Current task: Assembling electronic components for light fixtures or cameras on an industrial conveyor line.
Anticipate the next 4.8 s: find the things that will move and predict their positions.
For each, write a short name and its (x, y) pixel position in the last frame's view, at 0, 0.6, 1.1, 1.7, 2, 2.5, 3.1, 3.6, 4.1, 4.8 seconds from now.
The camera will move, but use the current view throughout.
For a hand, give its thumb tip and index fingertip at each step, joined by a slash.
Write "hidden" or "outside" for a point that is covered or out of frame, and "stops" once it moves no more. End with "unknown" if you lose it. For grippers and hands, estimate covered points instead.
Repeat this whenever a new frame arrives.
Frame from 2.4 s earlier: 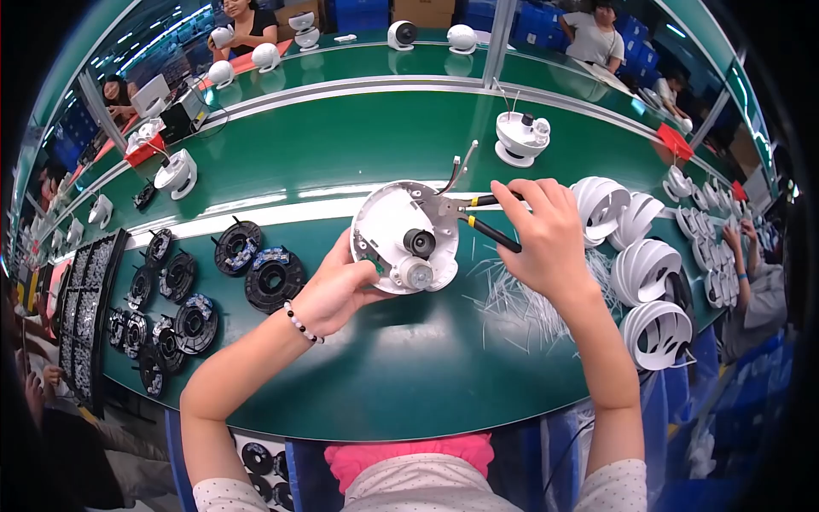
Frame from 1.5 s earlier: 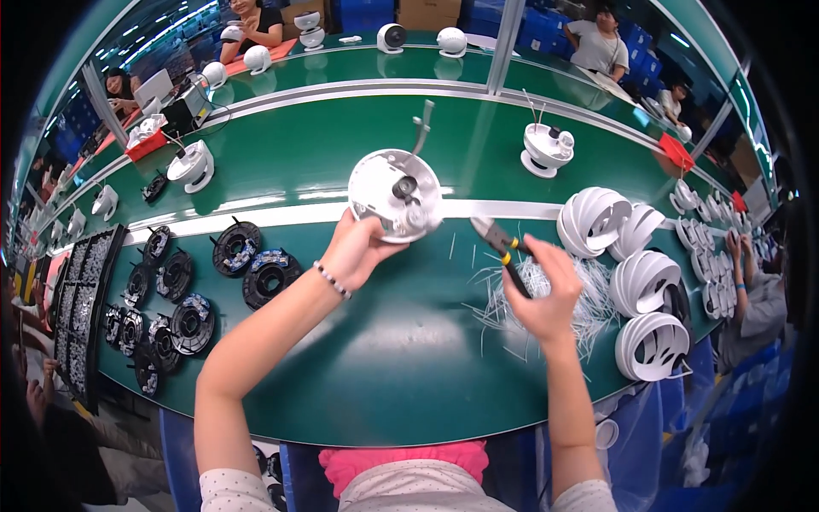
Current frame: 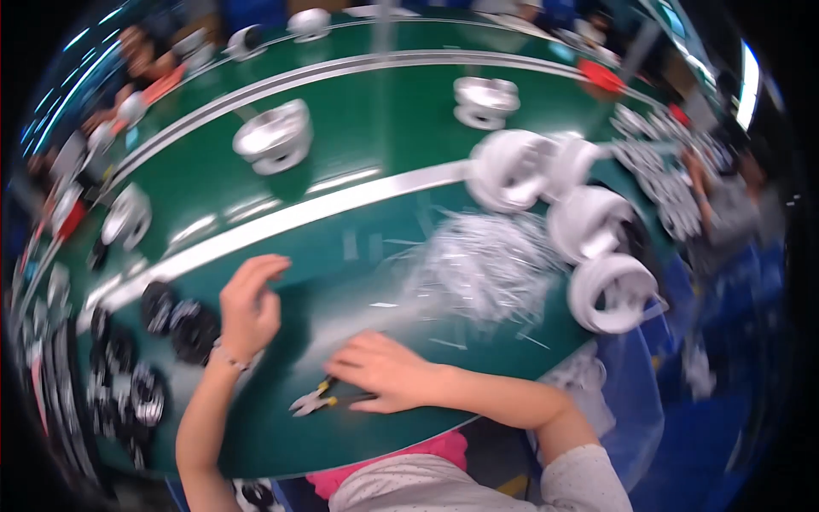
yellow and black cutting pliers: (325, 396) (292, 388) stops
black disc with circuit board: (196, 333) (196, 333) (196, 333) (196, 333) (191, 334) (187, 333) (169, 332) (170, 351) (153, 350) (249, 185)
white plastic ring shell: hidden hidden hidden (271, 270) (250, 290) (232, 288) (162, 332) (165, 350) (150, 352) (252, 182)
left hand: (264, 290)/(284, 265) (153, 333)/(149, 323) (165, 329)/(161, 323) (191, 341)/(162, 336) (188, 338)/(170, 330) (179, 324)/(171, 317) (142, 332)/(174, 303) (142, 330)/(177, 303) (137, 342)/(161, 311) (150, 330)/(188, 309)
right hand: (359, 406)/(334, 368) (608, 258)/(619, 273) (443, 229)/(450, 219) (310, 304)/(300, 301) (282, 324)/(249, 269) (247, 322)/(233, 234) (189, 369)/(176, 274) (197, 386)/(169, 295) (192, 390)/(150, 306) (267, 197)/(254, 193)

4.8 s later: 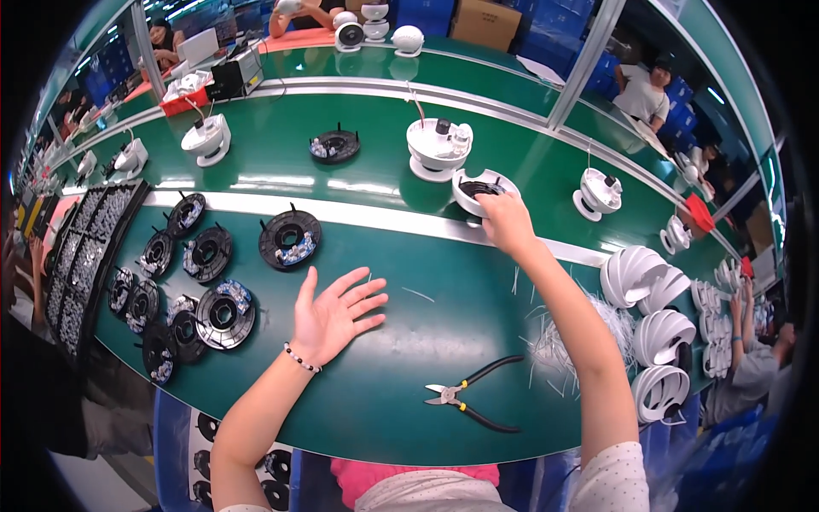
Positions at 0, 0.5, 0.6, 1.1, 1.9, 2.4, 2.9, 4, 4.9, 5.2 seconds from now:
yellow and black cutting pliers: (458, 396) (458, 396) (458, 396) (533, 325) (512, 142) (566, 115) (517, 155) (568, 276) (432, 168) (442, 153)
black disc with circuit board: (482, 195) (616, 201) stops
white plastic ring shell: (486, 195) (619, 203) stops
black disc with circuit board: (334, 146) (334, 146) (334, 146) (334, 146) (334, 146) (334, 146) (440, 167) (293, 341) (296, 335) (296, 335)
left hand: (311, 264)/(369, 270) (295, 262)/(345, 263) (325, 262)/(370, 264) (472, 145)/(461, 141) (489, 135)/(484, 132) (506, 226)/(502, 220) (423, 156)/(419, 137) (279, 339)/(270, 307) (309, 386)/(238, 369) (319, 391)/(327, 389)
right hand: (489, 215)/(481, 205) (479, 432)/(475, 361) (504, 450)/(494, 388) (544, 316)/(544, 304) (541, 147)/(533, 130) (585, 134)/(584, 117) (544, 147)/(537, 120) (589, 255)/(582, 214) (470, 159)/(451, 128) (485, 147)/(468, 119)

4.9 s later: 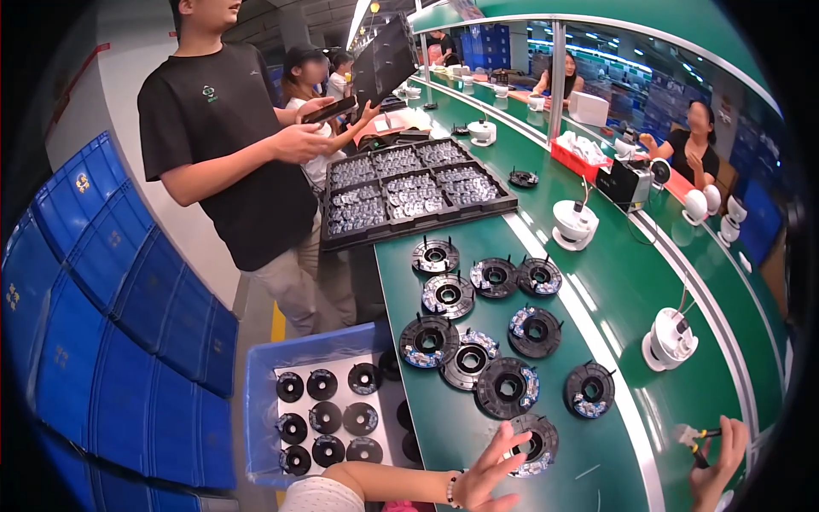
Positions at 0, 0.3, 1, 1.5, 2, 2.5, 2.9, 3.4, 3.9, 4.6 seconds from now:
yellow and black cutting pliers: (697, 440) (707, 429) (729, 421) (719, 358) (703, 370) (745, 388) (737, 394) (712, 378) (715, 374) (722, 401)
white camera housing with wires: (575, 224) (575, 224) (575, 224) (575, 224) (575, 224) (575, 224) (626, 282) (652, 302) (704, 389) (716, 426)
left hand: (514, 491)/(509, 446) (506, 494)/(508, 497) (593, 430)/(621, 425) (675, 361)/(681, 351) (692, 358)/(692, 356) (705, 424)/(710, 420) (610, 275)/(588, 257) (623, 313)/(627, 300) (647, 393)/(663, 357) (655, 417)/(667, 385)
right hand: (712, 450)/(726, 422) (722, 444)/(735, 417) (742, 434)/(754, 407) (732, 380)/(739, 363) (716, 391)/(722, 370) (746, 409)/(753, 396) (749, 410)/(755, 396) (723, 400)/(732, 388) (730, 401)/(742, 382) (735, 429)/(749, 410)

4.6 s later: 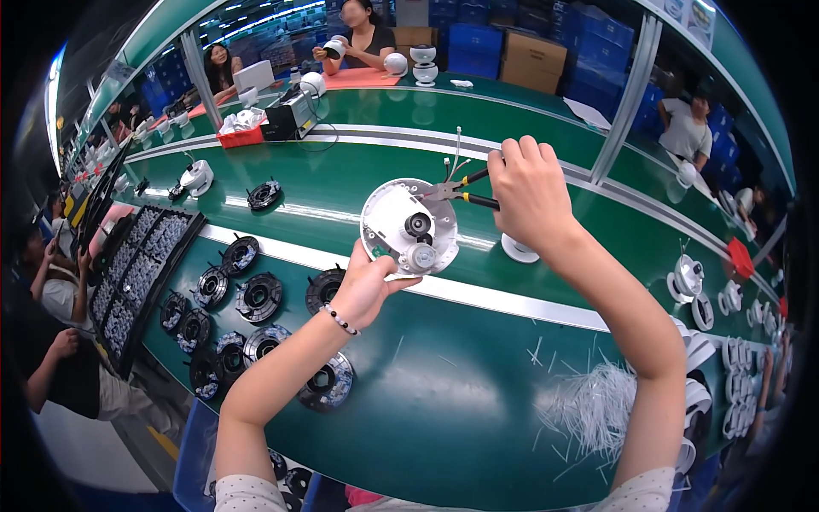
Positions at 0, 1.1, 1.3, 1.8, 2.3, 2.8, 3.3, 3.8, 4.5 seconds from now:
yellow and black cutting pliers: (461, 191) (507, 217) (563, 216) (509, 409) (504, 417) (527, 399) (528, 382) (527, 394) (509, 422)
white camera housing with wires: (409, 228) (469, 247) (496, 250) (516, 222) (574, 234) stops
left hand: (395, 266)/(389, 232) (439, 277)/(432, 243) (462, 276)/(454, 243) (506, 233)/(507, 230) (456, 247)/(454, 240) (467, 248)/(460, 246) (507, 298)/(502, 299) (474, 352)/(454, 316) (540, 380)/(563, 361)
right hand: (512, 194)/(507, 168) (551, 227)/(554, 212) (596, 233)/(605, 216) (522, 414)/(535, 392) (513, 419)/(524, 400) (526, 403)/(535, 387) (529, 387)/(538, 373) (527, 393)/(535, 376) (524, 413)/(531, 386)

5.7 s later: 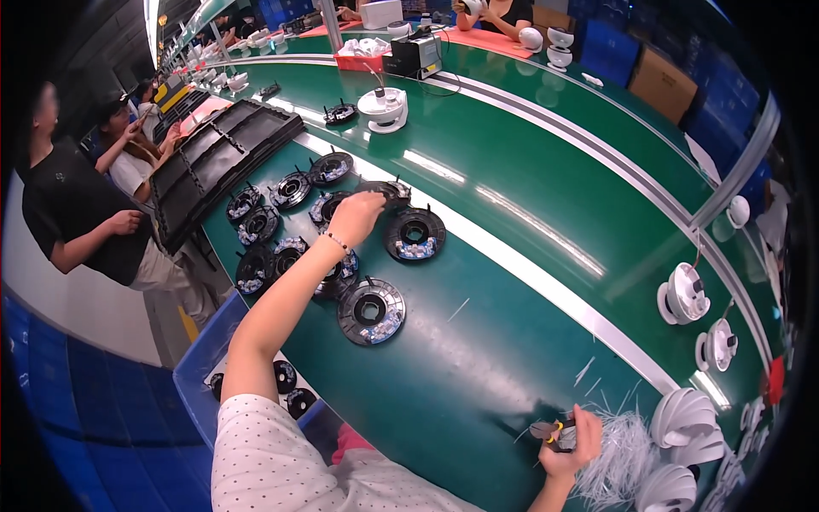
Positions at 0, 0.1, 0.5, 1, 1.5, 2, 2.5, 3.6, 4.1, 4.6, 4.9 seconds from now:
yellow and black cutting pliers: (554, 433) (554, 432) (554, 429) (560, 427) (572, 424) (624, 296) (635, 323) (649, 369) (645, 382) (652, 394) (658, 390)
white camera housing with wires: (383, 109) (383, 109) (383, 109) (383, 109) (422, 102) (610, 316) (640, 372) (676, 392) (671, 393) (668, 397) (673, 404)
black disc with circuit board: (384, 197) (385, 198) (392, 200) (370, 224) stops
left hand: (381, 207)/(381, 203) (384, 217)/(388, 209) (386, 233)/(391, 219) (394, 127)/(386, 122) (423, 119)/(422, 114) (514, 304)/(535, 267) (539, 331)/(562, 282) (598, 364)/(619, 310) (603, 372)/(625, 320) (600, 375)/(622, 332) (599, 378)/(621, 335)
right hand: (559, 426)/(577, 407) (558, 426)/(576, 406) (557, 428)/(576, 404) (565, 417)/(581, 401) (567, 420)/(593, 401) (633, 330)/(663, 307) (643, 362)/(671, 338) (632, 384)/(652, 382) (630, 397)/(636, 398) (643, 415)/(668, 409) (651, 417)/(674, 411)

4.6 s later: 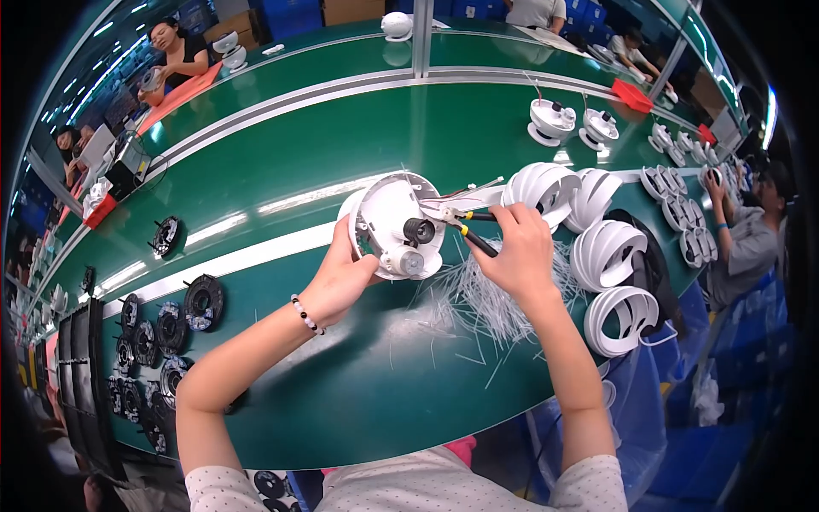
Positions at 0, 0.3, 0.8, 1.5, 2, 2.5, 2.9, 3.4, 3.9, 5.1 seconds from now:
yellow and black cutting pliers: (461, 220) (458, 213) (471, 226) (484, 269) (426, 321) (392, 381) stops
white camera housing with wires: (394, 225) (401, 227) (408, 230) (361, 131) (413, 125) stops
black disc with circuit board: (165, 236) (165, 236) (165, 236) (165, 236) (165, 236) (165, 236) (165, 236) (222, 205) (246, 267) (300, 283)
white plastic ring shell: hidden hidden hidden (623, 316) (623, 316) (623, 316) (628, 320) (558, 233) (359, 312) (346, 278)
left hand: (380, 260)/(371, 212) (379, 265)/(369, 215) (380, 266)/(373, 220) (349, 137)/(356, 144) (424, 202)/(421, 206) (368, 214)/(380, 192) (245, 189)/(241, 173) (236, 200)/(221, 192) (299, 242)/(289, 231) (314, 250)/(360, 248)
right hand: (478, 241)/(495, 213) (484, 234)/(499, 208) (492, 247)/(507, 224) (491, 273)/(504, 250) (450, 331)/(454, 290) (408, 400)/(415, 349) (622, 310)/(627, 316) (544, 302)/(541, 299) (377, 354)/(373, 298) (344, 320)/(381, 225)

